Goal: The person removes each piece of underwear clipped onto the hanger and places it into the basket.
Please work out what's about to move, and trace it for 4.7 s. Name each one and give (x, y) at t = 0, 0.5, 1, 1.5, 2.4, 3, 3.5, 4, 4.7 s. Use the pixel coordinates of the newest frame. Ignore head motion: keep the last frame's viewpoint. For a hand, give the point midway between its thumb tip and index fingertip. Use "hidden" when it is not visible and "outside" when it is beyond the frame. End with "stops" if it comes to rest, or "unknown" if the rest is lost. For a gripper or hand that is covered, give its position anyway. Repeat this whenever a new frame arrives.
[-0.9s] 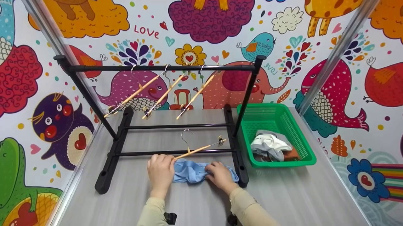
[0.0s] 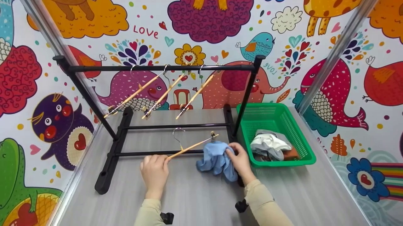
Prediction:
light blue underwear: (217, 159) (235, 147) (258, 135) (276, 131) (282, 136) (274, 138) (270, 139) stops
wooden clip hanger: (184, 151) (178, 153) (173, 155) (165, 156) (155, 158) (148, 156) (140, 153) (132, 147) (119, 137)
left hand: (168, 160) (163, 162) (158, 165) (150, 168) (139, 170) (131, 169) (123, 167) (115, 160) (100, 149)
right hand: (227, 151) (247, 141) (274, 131) (293, 128) (295, 133) (281, 140) (273, 145) (270, 150) (267, 151)

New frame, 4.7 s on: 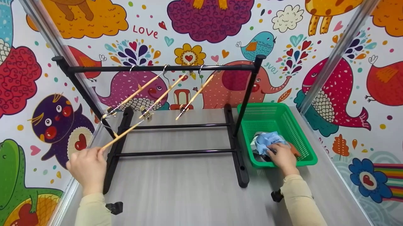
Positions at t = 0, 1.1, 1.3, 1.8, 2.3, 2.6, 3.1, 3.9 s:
wooden clip hanger: (118, 137) (96, 112) (94, 109) (96, 99) (102, 92) (107, 89) (113, 93) (115, 90)
left hand: (99, 150) (72, 124) (69, 120) (72, 108) (78, 101) (84, 99) (91, 102) (111, 110)
right hand: (267, 152) (267, 151) (268, 150) (269, 148) (259, 148) (252, 151) (243, 153) (238, 152)

